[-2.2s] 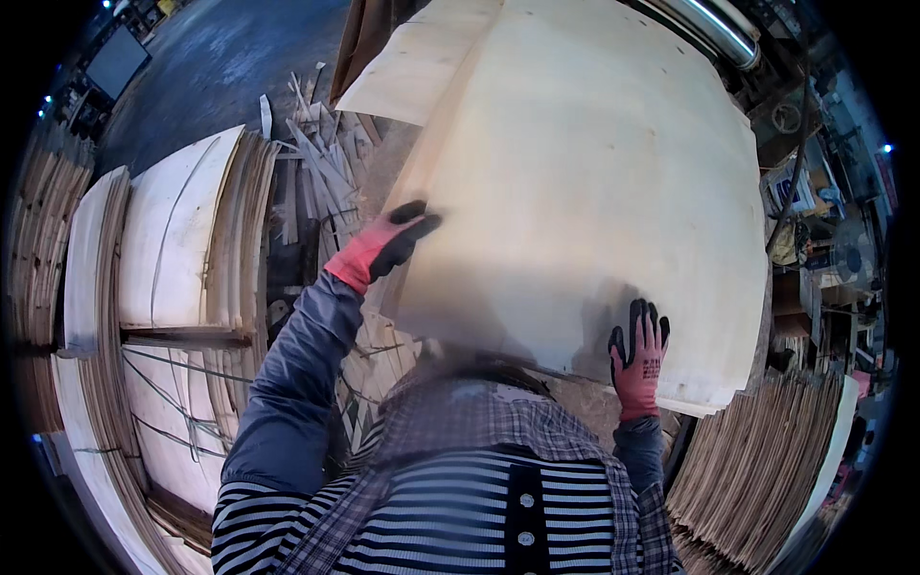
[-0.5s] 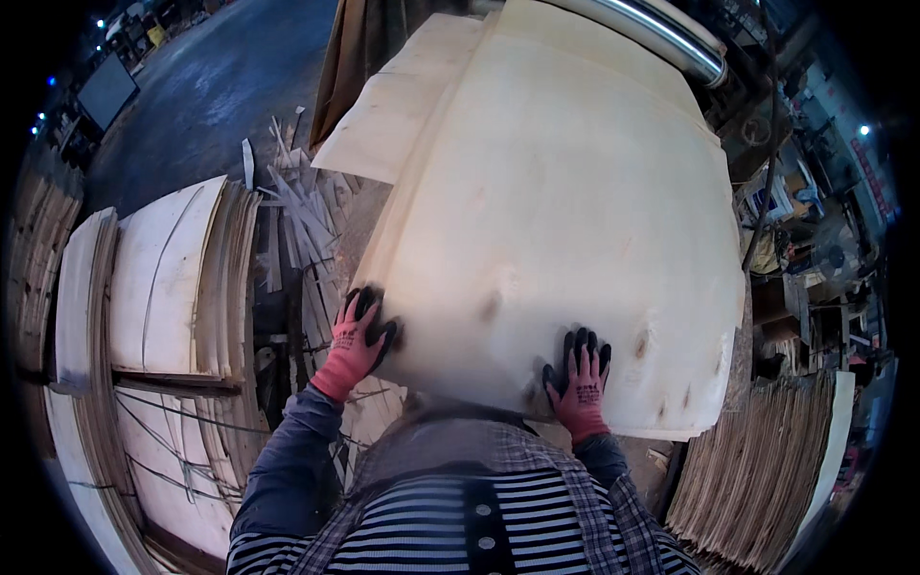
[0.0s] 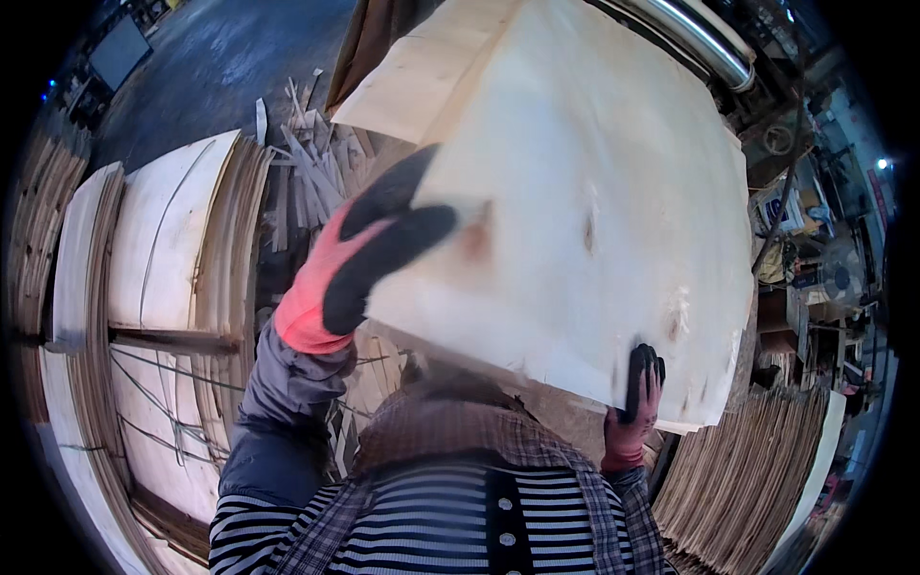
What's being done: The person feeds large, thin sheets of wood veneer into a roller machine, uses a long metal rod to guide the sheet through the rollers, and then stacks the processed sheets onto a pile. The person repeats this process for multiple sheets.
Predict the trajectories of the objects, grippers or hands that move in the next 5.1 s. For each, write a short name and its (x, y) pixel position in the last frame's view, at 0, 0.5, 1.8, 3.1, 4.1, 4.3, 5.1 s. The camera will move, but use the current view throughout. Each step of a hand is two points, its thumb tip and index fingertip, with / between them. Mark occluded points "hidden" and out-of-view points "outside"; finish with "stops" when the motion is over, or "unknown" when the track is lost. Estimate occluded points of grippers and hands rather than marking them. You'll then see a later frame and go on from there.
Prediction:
veneer sheet with a few dark knots: (575, 201) (632, 112) hidden hidden hidden hidden hidden
tan plain veneer sheet: hidden (558, 302) (577, 193) (661, 30) hidden hidden hidden
streaked veneer sheet: hidden hidden hidden (683, 160) (688, 78) (678, 75) (641, 17)
streaked veneer sheet: hidden hidden hidden hidden (551, 294) (551, 294) (583, 193)
left hand: (446, 235)/(433, 150) (443, 370)/(437, 293) (427, 391)/(438, 366) (396, 283)/(404, 271) (394, 307)/(368, 266) (394, 318)/(364, 275) (407, 280)/(400, 216)
right hand: (610, 404)/(642, 367) (610, 266)/(622, 234) (692, 383)/(720, 362) (553, 395)/(581, 351) (614, 255)/(630, 219) (613, 179)/(628, 154) (546, 409)/(581, 363)

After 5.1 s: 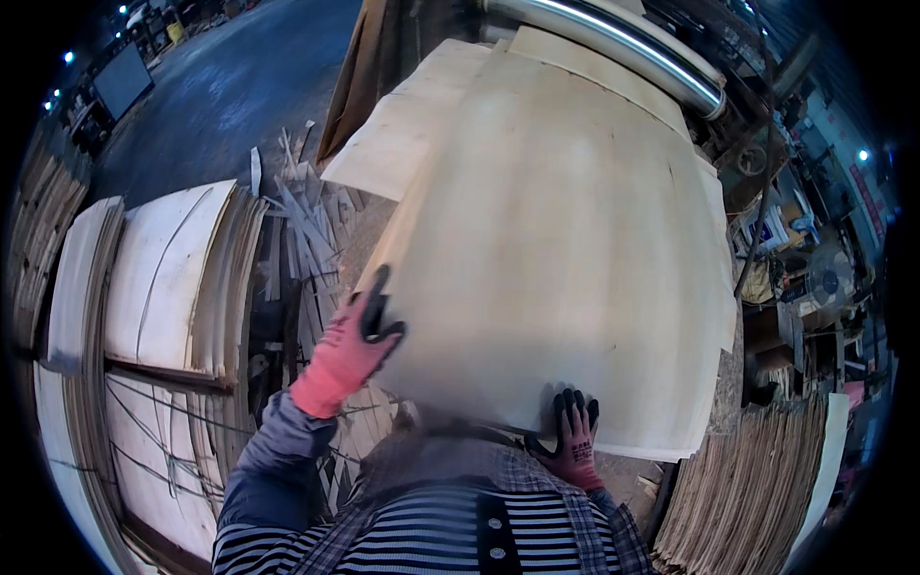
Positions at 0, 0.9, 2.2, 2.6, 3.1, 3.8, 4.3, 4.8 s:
streaked veneer sheet: (553, 244) (588, 144) hidden hidden hidden hidden hidden hidden
veneer sheet with many small knots: hidden (527, 323) (596, 194) (603, 144) (602, 90) hidden hidden hidden
knotty veneer sheet: hidden hidden hidden (528, 323) (550, 253) (563, 222) (621, 136) (620, 82)
knotty veneer sheet: hidden hidden hidden hidden hidden hidden (533, 304) (581, 233)
left hand: (391, 330)/(384, 273) (371, 336)/(347, 301) (336, 289)/(340, 259) (392, 356)/(370, 311) (365, 343)/(356, 309) (361, 360)/(349, 330) (350, 339)/(334, 312) (361, 337)/(347, 312)
right hand: (530, 449)/(563, 405) (581, 272)/(587, 243) (573, 409)/(590, 371) (579, 261)/(592, 235) (542, 383)/(565, 343) (593, 422)/(615, 377) (584, 248)/(599, 223) (541, 383)/(553, 353)

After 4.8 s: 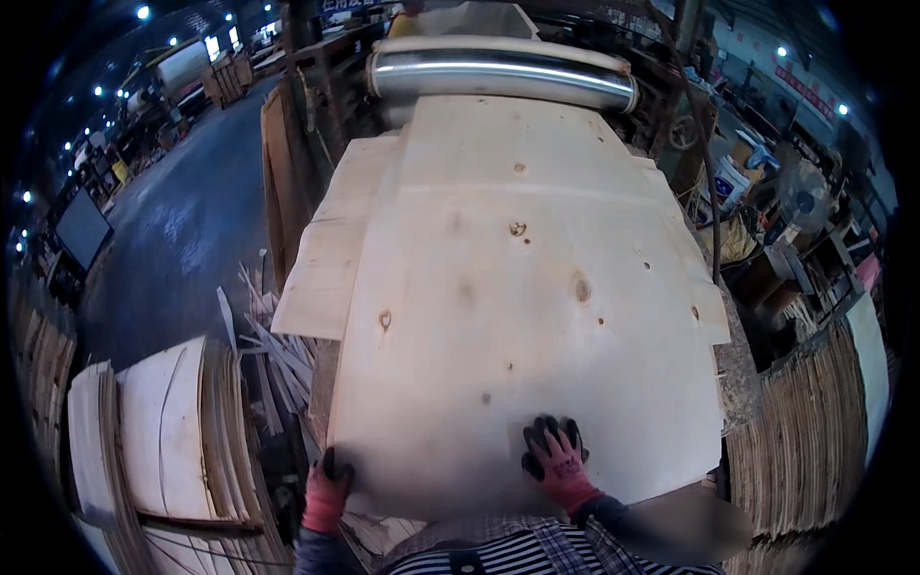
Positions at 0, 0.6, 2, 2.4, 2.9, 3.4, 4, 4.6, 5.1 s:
knotty veneer sheet: (525, 309) (466, 352) hidden hidden hidden hidden hidden hidden hidden
knotty veneer sheet: hidden (385, 497) (485, 359) (474, 352) (512, 214) hidden hidden hidden hidden
knotty veneer sheet: hidden hidden hidden hidden (506, 417) (522, 283) (612, 395) (835, 341) (835, 341)
left hand: (349, 470)/(331, 451) (311, 441)/(285, 392) (342, 430)/(347, 416) (360, 462)/(350, 439) (355, 440)/(332, 427) (321, 442)/(330, 425) (347, 461)/(343, 433) (715, 483)/(724, 465) (794, 405)/(803, 382)
right hand: (529, 468)/(531, 437) (617, 489)/(623, 454) (550, 519)/(551, 489) (597, 515)/(624, 476) (554, 348)/(563, 316) (546, 500)/(545, 471) outside/(589, 553) (734, 568)/(767, 551) unknown

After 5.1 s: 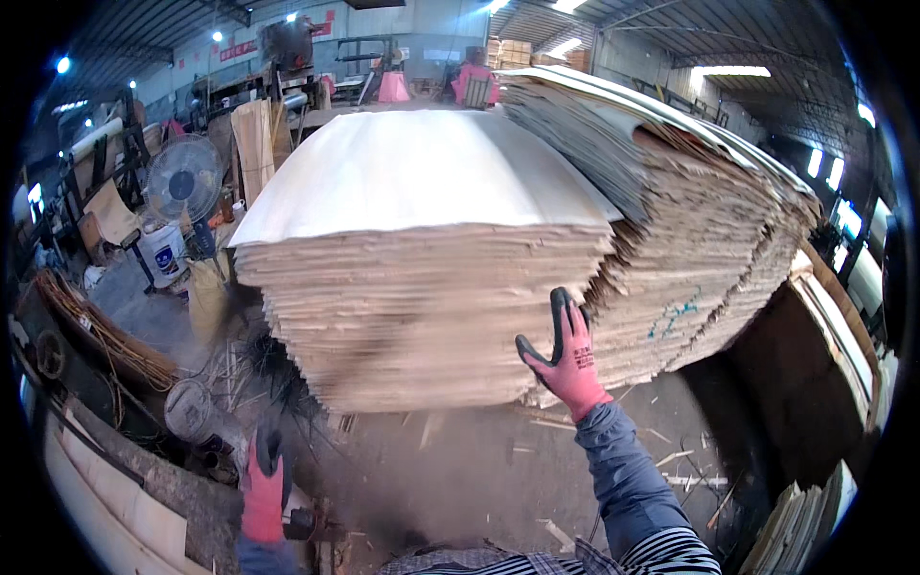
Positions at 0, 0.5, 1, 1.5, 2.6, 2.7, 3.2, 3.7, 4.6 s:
bundle of streaked veneer sheets: (424, 170) (398, 185) (396, 194) (398, 201) (412, 339) (408, 340) (403, 318) (408, 330) (402, 377)
left hand: (282, 457)/(255, 426) (343, 266)/(331, 224) (333, 234)/(333, 189) (343, 229)/(356, 207) (328, 512)/(314, 470) (262, 431)/(241, 397) (222, 356)/(227, 357) (224, 399)/(231, 401) (256, 503)/(247, 500)
right hand: (525, 353)/(561, 300) (482, 254)/(476, 215) (504, 211)/(490, 175) (515, 216)/(499, 197) (614, 461)/(642, 416) (638, 402)/(663, 364) (671, 336)/(655, 344) (660, 371)/(647, 381) (639, 339)/(630, 346)

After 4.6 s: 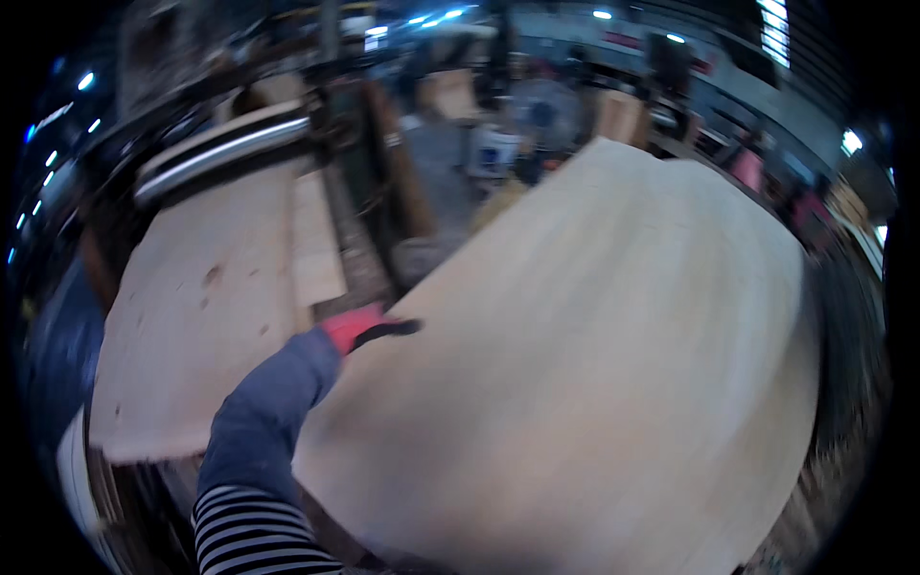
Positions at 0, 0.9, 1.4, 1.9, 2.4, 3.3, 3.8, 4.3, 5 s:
bundle of streaked veneer sheets: (589, 374) (336, 385) (230, 333) (224, 351) (230, 332) (205, 334) (182, 342) stops
long metal rod: (356, 187) (356, 187) (356, 187) (356, 187) (356, 187) (356, 187) (356, 187) (329, 127) (293, 116)
left hand: (409, 328)/(399, 327) (78, 404)/(80, 389) (59, 416)/(63, 413) (87, 402)/(89, 408) (115, 399)/(103, 380) (233, 354)/(228, 323) (332, 263)/(311, 255) (328, 247)/(318, 244) (383, 311)/(373, 316)
right hand: (739, 532)/(728, 531) (590, 540)/(574, 532) (339, 343)/(355, 354) (319, 347)/(336, 357) (251, 393)/(266, 359) (298, 442)/(314, 399) (463, 344)/(474, 312) (412, 238)/(411, 226) (290, 150)/(283, 156)

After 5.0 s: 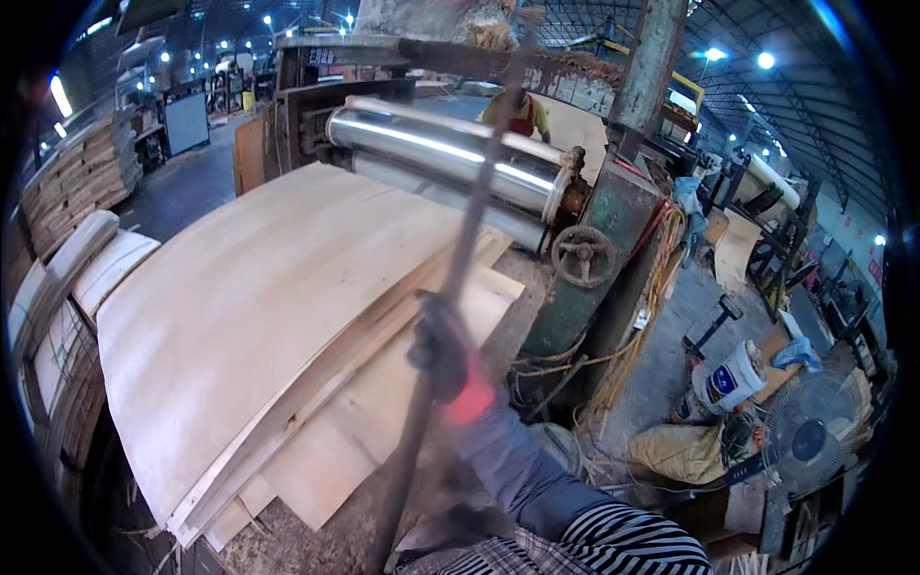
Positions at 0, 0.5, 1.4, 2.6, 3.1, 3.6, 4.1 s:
long metal rod: (463, 252) (433, 181) (399, 141) (452, 159) (448, 169) (448, 176) (448, 177)
left hand: outside/(361, 564) outside (317, 502)/(312, 501) (405, 432)/(387, 418) (407, 433)/(391, 414) stops
right hand: (435, 303)/(422, 297) (385, 265)/(374, 265) (320, 301)/(315, 273) (434, 183)/(428, 183) (429, 196)/(428, 199) stops

